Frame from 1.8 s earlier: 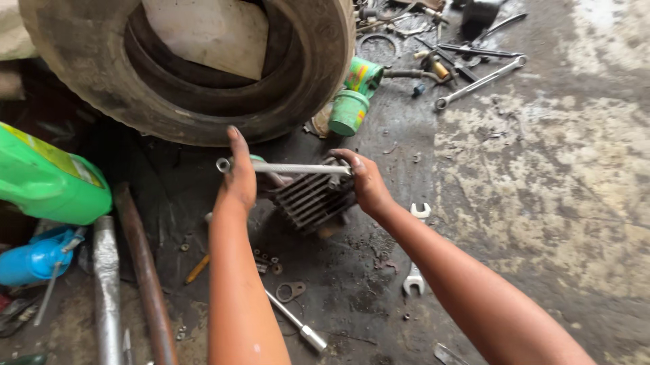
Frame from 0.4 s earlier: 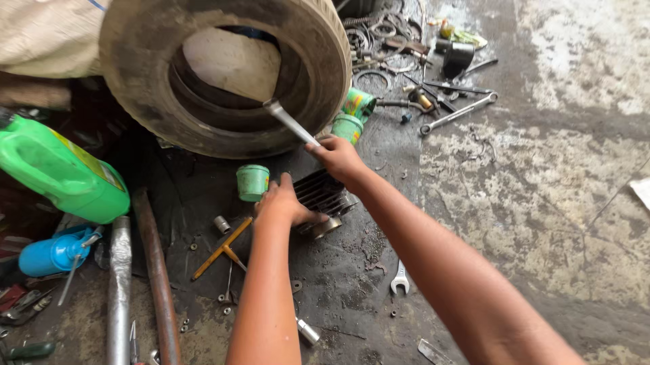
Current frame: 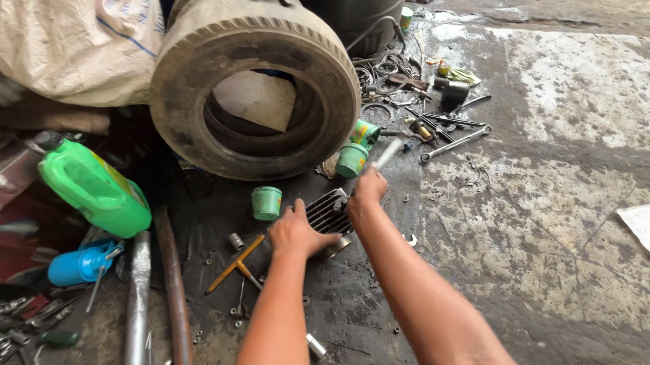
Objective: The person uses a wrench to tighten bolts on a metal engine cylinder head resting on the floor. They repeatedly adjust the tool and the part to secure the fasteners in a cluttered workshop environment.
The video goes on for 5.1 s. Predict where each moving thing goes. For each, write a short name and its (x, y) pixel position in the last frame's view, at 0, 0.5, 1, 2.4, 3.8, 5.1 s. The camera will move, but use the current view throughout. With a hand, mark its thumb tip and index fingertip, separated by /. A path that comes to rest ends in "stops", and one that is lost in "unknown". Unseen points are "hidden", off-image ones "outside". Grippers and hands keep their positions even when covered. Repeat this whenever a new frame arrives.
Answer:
silver ring wrench: (376, 170) (394, 184) (405, 222) (380, 170) (374, 241) (365, 161)
finned metal cylinder head: (323, 220) (325, 220) (330, 223) (338, 223) (333, 219) (332, 220)
left hand: (340, 240)/(294, 195) (344, 242)/(296, 201) (343, 238)/(295, 197) (334, 196)/(326, 205) (341, 196)/(321, 200) (339, 196)/(321, 202)
right hand: (373, 162)/(361, 169) (383, 186)/(420, 174) (389, 238)/(383, 227) (369, 190)/(371, 187) (360, 210)/(360, 228) (352, 170)/(367, 172)

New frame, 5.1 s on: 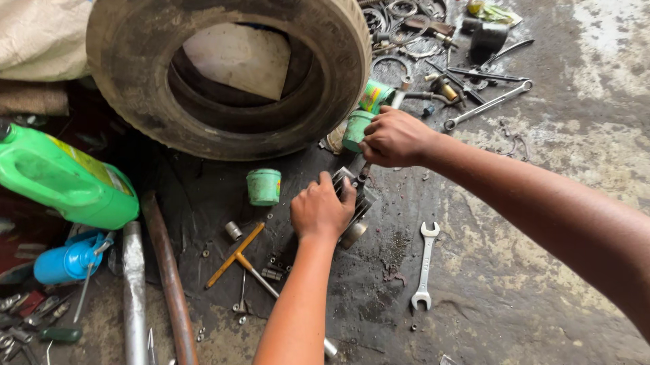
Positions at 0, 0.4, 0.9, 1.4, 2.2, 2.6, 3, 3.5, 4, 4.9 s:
silver ring wrench: (381, 137) (396, 147) (401, 175) (408, 153) (384, 231) (430, 161) (406, 140) (411, 209) (451, 164) (439, 138)
finned metal cylinder head: (340, 208) (343, 206) (343, 206) (336, 212) (345, 204) (345, 208) (345, 211) (354, 199) (361, 217) (364, 216)
left hand: (349, 180)/(327, 186) (350, 178)/(329, 182) (346, 175)/(324, 182) (352, 187)/(332, 188) (354, 176)/(331, 183) (355, 178)/(335, 185) (359, 187)/(337, 187) (359, 160)/(333, 170) (380, 195)/(353, 193) (386, 197)/(361, 191)
right hand: (365, 149)/(383, 150) (378, 149)/(407, 159) (379, 152)/(379, 177) (380, 164)/(406, 173) (375, 185)/(371, 211) (386, 157)/(410, 181) (383, 159)/(410, 163) (399, 169)/(407, 195) (408, 160)/(433, 179) (406, 162)/(438, 169)

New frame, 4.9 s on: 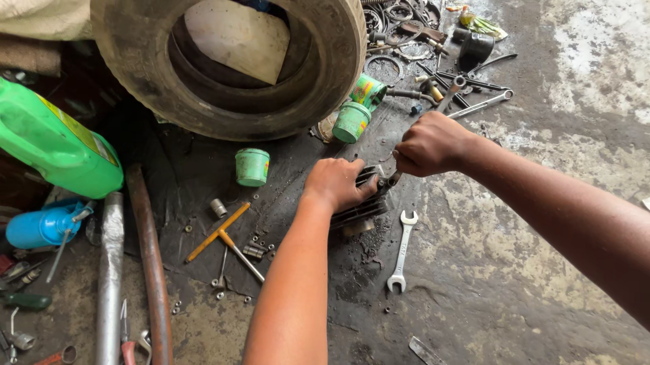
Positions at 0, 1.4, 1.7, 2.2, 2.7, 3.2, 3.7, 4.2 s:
silver ring wrench: (427, 129) (420, 143) (436, 153) (449, 172) (433, 139) (423, 134) (432, 156) (456, 163)
finned metal cylinder head: (356, 199) (355, 200) (360, 194) (359, 194) (359, 202) (359, 203) (361, 205) (372, 195)
left hand: (378, 180)/(355, 177) (378, 180)/(352, 178) (377, 161)/(348, 168) (380, 167)/(354, 169) (380, 179)/(355, 176) (383, 183)/(357, 177) (384, 182)/(355, 181) (388, 165)/(358, 172)
right hand: (397, 150)/(425, 157) (393, 155)/(417, 158) (405, 146)/(428, 167) (423, 146)/(430, 175) (406, 154)/(434, 165) (399, 150)/(426, 159) (409, 160)/(440, 169) (422, 153)/(442, 177)

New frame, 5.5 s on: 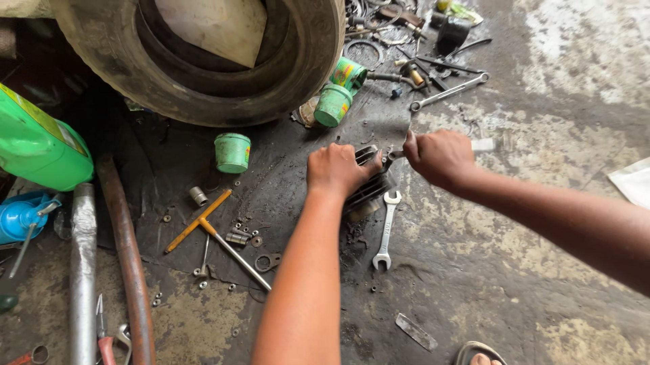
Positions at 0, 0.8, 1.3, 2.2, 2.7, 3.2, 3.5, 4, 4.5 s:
silver ring wrench: (442, 149) (443, 160) (444, 125) (424, 114) (419, 106) (442, 129) (400, 193) (447, 131) (434, 143)
left hand: (383, 158)/(347, 165) (381, 150)/(347, 161) (379, 154)/(349, 165) (384, 160)/(352, 164) (383, 161)/(352, 166) (388, 157)/(352, 169) (389, 146)/(360, 167) (375, 159)/(345, 166) (374, 160)/(346, 169)
right hand: (409, 137)/(427, 161) (414, 140)/(423, 167) (406, 132)/(431, 148) (401, 130)/(425, 139) (393, 135)/(421, 136) (406, 137)/(433, 150) (392, 170)/(394, 183) (418, 125)/(423, 137) (402, 144)/(411, 158)

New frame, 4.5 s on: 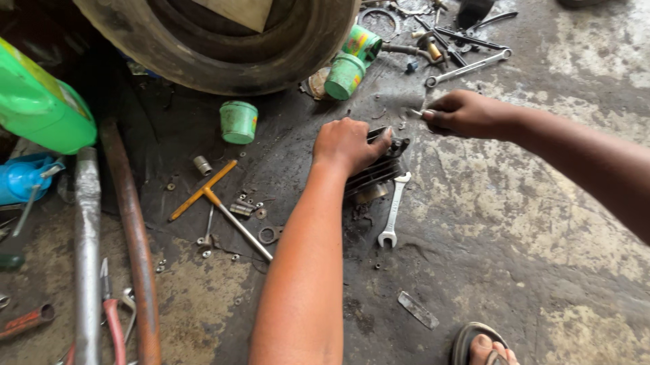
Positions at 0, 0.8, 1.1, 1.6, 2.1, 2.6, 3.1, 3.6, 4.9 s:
silver ring wrench: (457, 120) (447, 93) (431, 98) (430, 93) (426, 83) (449, 144) (453, 104) (455, 122) (462, 167)
left hand: (392, 135)/(361, 143) (390, 134)/(360, 145) (388, 135)/(361, 145) (385, 136)/(362, 144) (386, 132)/(365, 145) (378, 120)/(359, 146) (360, 121)/(347, 142) (359, 133)/(346, 150) (362, 194)/(361, 134)
right hand: (422, 119)/(431, 135) (412, 121)/(441, 125) (404, 127)/(428, 129) (405, 125)/(427, 127) (402, 127)/(425, 125) (424, 140)/(440, 157) (418, 90)/(434, 121) (414, 115)/(437, 131) (414, 149)/(425, 168)

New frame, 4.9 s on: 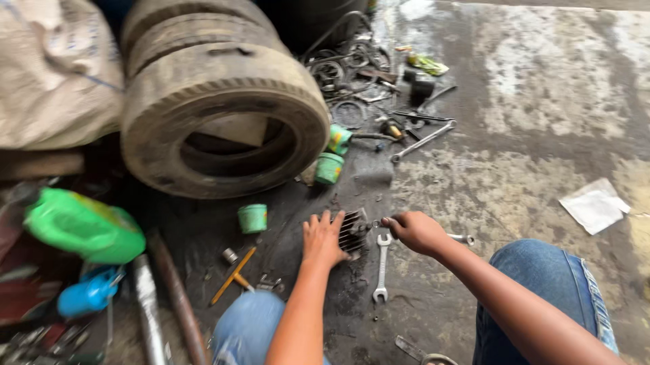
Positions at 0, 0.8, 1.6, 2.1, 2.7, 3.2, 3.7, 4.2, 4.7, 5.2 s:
silver ring wrench: (421, 231) (394, 207) (408, 203) (403, 225) (409, 210) (416, 237) (414, 224) (413, 229) (385, 250) (413, 212)
left hand: (348, 257)/(341, 209) (363, 249)/(337, 213) (368, 251)/(337, 207) (368, 242)/(330, 217) (365, 245)/(338, 214) (354, 248)/(338, 203) (354, 253)/(334, 205) (362, 249)/(336, 204) stops
right hand: (382, 222)/(394, 231) (371, 215)/(386, 218) (375, 215)/(390, 217) (373, 202)/(382, 216) (388, 194)/(387, 201) (378, 222)/(388, 219) (380, 222)/(381, 222) (378, 220)/(383, 223) (374, 221)/(369, 233) (375, 194)/(385, 208)

